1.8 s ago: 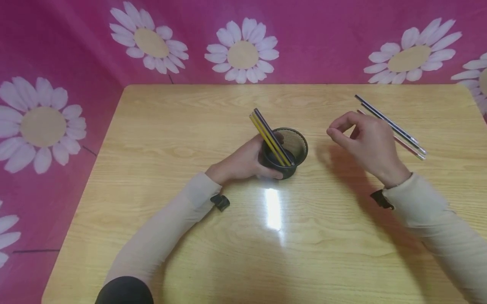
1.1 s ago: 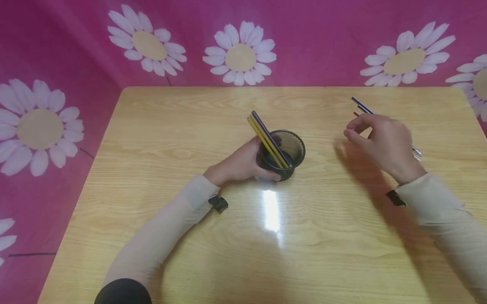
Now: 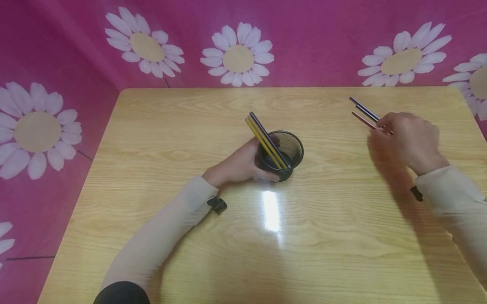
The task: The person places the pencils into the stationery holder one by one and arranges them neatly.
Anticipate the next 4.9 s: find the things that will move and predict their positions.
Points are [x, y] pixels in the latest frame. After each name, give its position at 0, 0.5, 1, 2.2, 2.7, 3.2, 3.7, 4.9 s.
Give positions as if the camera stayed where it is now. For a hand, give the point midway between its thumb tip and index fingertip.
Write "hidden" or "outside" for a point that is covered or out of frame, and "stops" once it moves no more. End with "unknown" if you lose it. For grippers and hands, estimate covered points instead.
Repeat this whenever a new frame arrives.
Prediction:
red pencil: [384, 136] [383, 135] [383, 135] [362, 132] [347, 133] [332, 131] [319, 126] [293, 111]
right hand: [375, 131] [378, 136] [380, 135] [358, 129] [346, 132] [332, 132] [320, 129] [298, 118]

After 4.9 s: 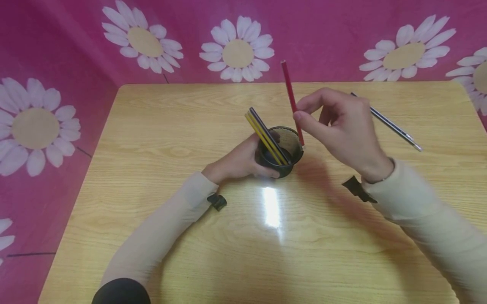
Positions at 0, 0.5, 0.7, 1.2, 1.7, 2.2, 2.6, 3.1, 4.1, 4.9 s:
red pencil: [294, 107] [282, 116] [280, 121] [274, 127] [271, 131] stops
right hand: [298, 115] [287, 121] [283, 124] [279, 130] [277, 133] [276, 135] [277, 132] [305, 120] [355, 117] [382, 120]

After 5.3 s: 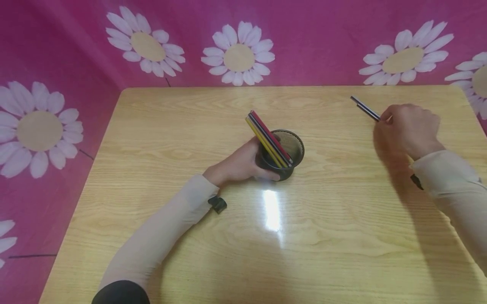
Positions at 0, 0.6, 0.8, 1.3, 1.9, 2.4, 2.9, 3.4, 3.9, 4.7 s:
black pencil: [388, 128] [388, 129] [387, 129] [386, 130] [379, 128] [371, 129] [365, 132] [359, 133] [353, 135] [346, 138]
right hand: [381, 123] [382, 123] [382, 124] [381, 125] [374, 124] [365, 124] [359, 126] [353, 127] [347, 129] [340, 133]

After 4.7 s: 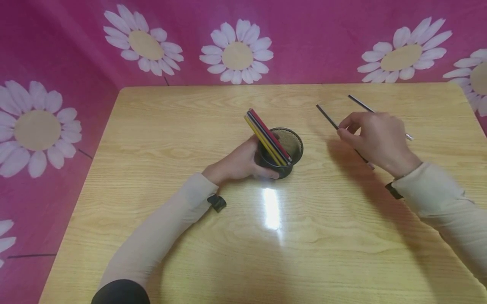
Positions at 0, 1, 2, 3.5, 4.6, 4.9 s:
black pencil: [345, 136] [335, 139] [320, 131] [307, 108] [284, 130] [278, 132]
right hand: [339, 131] [331, 134] [319, 129] [308, 111] [287, 129] [282, 132]

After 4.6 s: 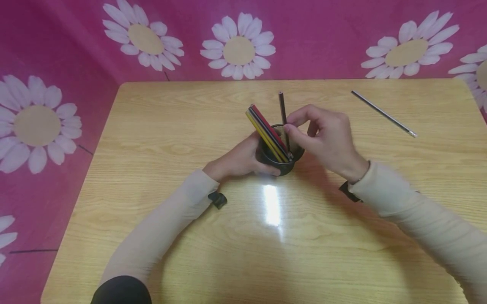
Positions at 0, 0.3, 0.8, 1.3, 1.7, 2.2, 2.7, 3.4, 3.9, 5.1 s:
black pencil: [286, 127] [280, 129] [276, 132] [270, 134] stops
right hand: [289, 126] [284, 129] [277, 133] [274, 134] [275, 133] [290, 124] [307, 117] [327, 114] [341, 109] [362, 105]

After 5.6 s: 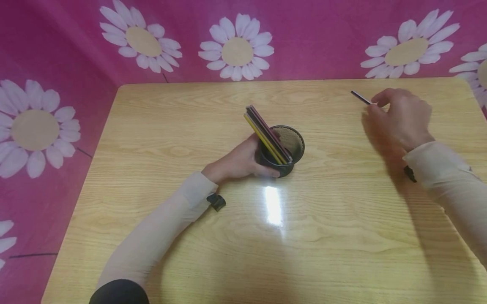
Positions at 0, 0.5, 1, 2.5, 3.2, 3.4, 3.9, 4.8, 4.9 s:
blue pencil: [383, 113] [383, 113] [383, 114] [365, 116] [349, 117] [343, 117] [328, 118] [311, 120] [309, 120]
right hand: [371, 106] [375, 109] [379, 112] [361, 113] [348, 115] [343, 116] [327, 118] [313, 122] [311, 121]

